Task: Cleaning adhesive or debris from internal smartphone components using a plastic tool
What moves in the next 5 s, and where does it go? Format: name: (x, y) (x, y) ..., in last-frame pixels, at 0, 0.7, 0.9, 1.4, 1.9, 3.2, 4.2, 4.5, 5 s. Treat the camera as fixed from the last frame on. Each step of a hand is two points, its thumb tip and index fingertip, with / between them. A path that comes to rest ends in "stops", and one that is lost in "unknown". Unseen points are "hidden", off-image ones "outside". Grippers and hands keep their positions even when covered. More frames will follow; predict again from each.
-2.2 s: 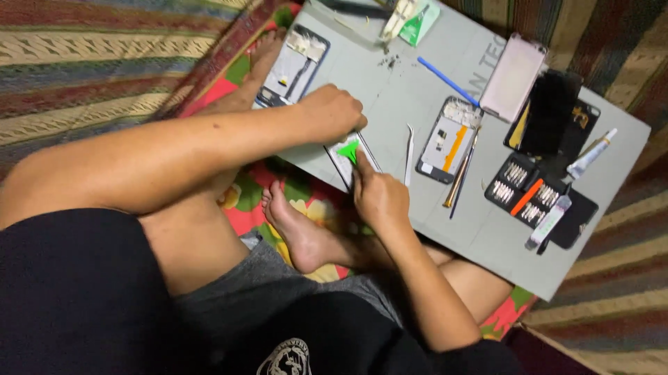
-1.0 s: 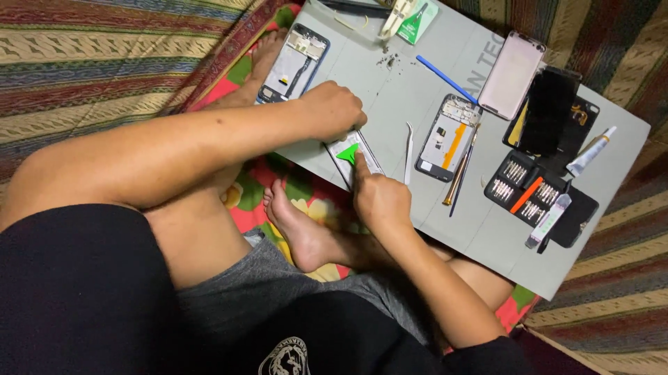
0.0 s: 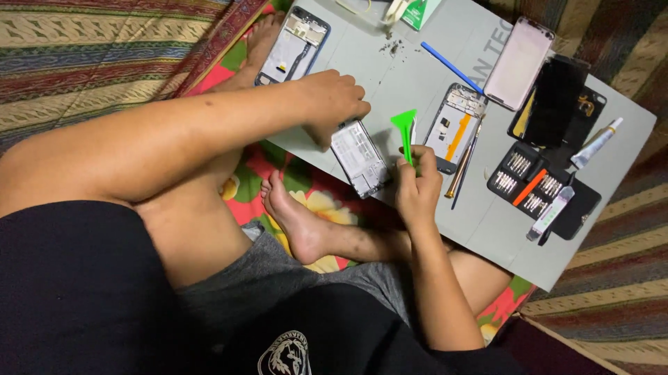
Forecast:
green plastic pry tool: (405, 135) (398, 153) (371, 152) (345, 136) (353, 144) stops
opened smartphone frame with silver-white interior: (357, 154) (359, 143) (349, 146) (348, 139) stops
left hand: (322, 143)/(354, 116) (335, 143)/(344, 107) (329, 153)/(338, 113) (332, 157)/(337, 109) (333, 150)/(340, 119) (329, 149)/(337, 120) (329, 151)/(334, 106) stops
right hand: (403, 161)/(402, 154) (412, 173)/(407, 157) (394, 169)/(388, 155) (365, 154)/(359, 141) (342, 206)/(342, 198) (360, 208)/(372, 221) (410, 284)/(445, 270) (398, 323)/(413, 324) (394, 267)/(401, 270)

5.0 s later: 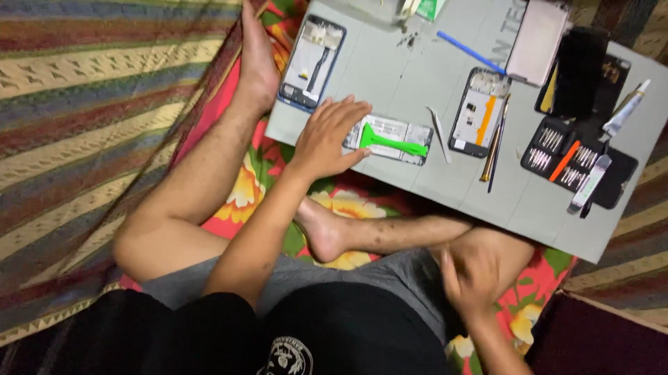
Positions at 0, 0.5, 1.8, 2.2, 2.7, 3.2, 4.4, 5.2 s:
green plastic pry tool: (392, 144) (370, 135) (361, 129) (464, 110) (408, 143) (404, 129) (401, 130) (398, 138)
opened smartphone frame with silver-white interior: (387, 138) (373, 130) (369, 137) (382, 142) (381, 140) stops
right hand: (445, 254)/(453, 256) (372, 140)/(380, 134) (376, 143)/(372, 133) (452, 113)/(451, 101) (393, 145)/(399, 140) (394, 134)/(393, 125) (389, 133)/(391, 129) (383, 141)/(385, 138)

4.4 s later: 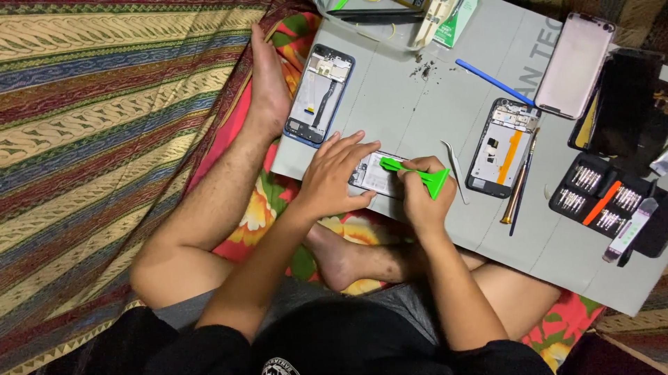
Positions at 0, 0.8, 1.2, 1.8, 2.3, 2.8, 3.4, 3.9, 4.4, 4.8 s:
green plastic pry tool: (415, 173) (411, 182) (433, 171) (433, 173) (426, 174) (443, 187) (430, 191) (419, 197) stops
opened smartphone frame with silver-white interior: (388, 176) (390, 177) (395, 177) (400, 181) (394, 178) (401, 174) (403, 162) stops
left hand: (372, 194)/(379, 143) (372, 195)/(381, 145) (372, 191)/(379, 162) (374, 194)/(383, 160) (375, 201)/(379, 177) (398, 213)/(382, 169) (396, 199)/(387, 159) stops
right hand: (402, 173)/(405, 168) (396, 182)/(398, 179) (427, 167)/(425, 165) (427, 169)/(424, 165) (414, 169)/(413, 161) (435, 181)/(428, 166) (410, 177)/(422, 182) (406, 176)/(417, 182) (402, 182)/(408, 185) (398, 177)/(407, 179)

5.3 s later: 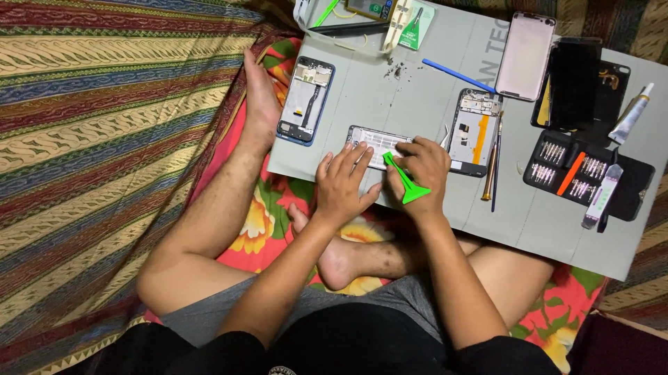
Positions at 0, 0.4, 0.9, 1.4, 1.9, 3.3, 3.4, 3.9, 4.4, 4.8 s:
left hand: (383, 184)/(373, 148) (383, 184)/(373, 148) (382, 183)/(374, 147) (382, 183)/(374, 147) (383, 184)/(374, 148) (384, 184)/(374, 148) (384, 184)/(374, 149) (385, 183)/(374, 148) (384, 172)/(373, 149) (384, 163)/(386, 128)

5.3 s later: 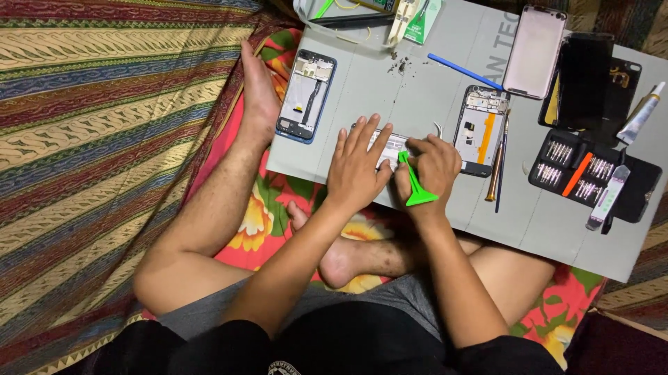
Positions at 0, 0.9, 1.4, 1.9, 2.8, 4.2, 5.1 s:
opened smartphone frame with silver-white interior: (389, 150) (391, 152) (390, 152) (388, 152) (389, 154) (388, 165) (386, 166)
left hand: (387, 162)/(390, 126) (386, 160)/(385, 134) (386, 159)/(385, 135) (386, 158)/(384, 135) (383, 159)/(384, 137) (393, 186)/(378, 144) (393, 186)/(378, 144)

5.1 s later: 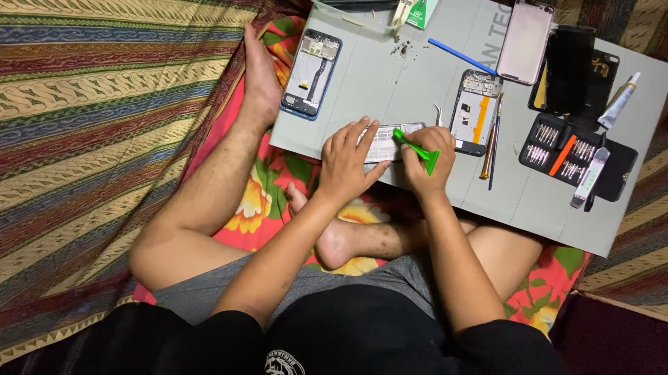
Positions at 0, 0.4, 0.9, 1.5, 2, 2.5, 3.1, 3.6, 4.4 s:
green plastic pry tool: (417, 149) (418, 148) (440, 151) (421, 174) (431, 160) (434, 156) (426, 150) (405, 152) (397, 153)
left hand: (391, 163)/(377, 121) (390, 163)/(377, 122) (384, 165)/(379, 122) (383, 166)/(379, 121) (384, 167)/(381, 122) (385, 167)/(381, 121) (369, 165)/(376, 127) stops
right hand: (404, 143)/(405, 140) (404, 141)/(404, 137) (422, 142)/(427, 142) (405, 160)/(410, 164) (416, 159)/(419, 156) (413, 158)/(416, 153) (408, 152)/(412, 149) (388, 154)/(392, 150) (377, 153)/(380, 148)

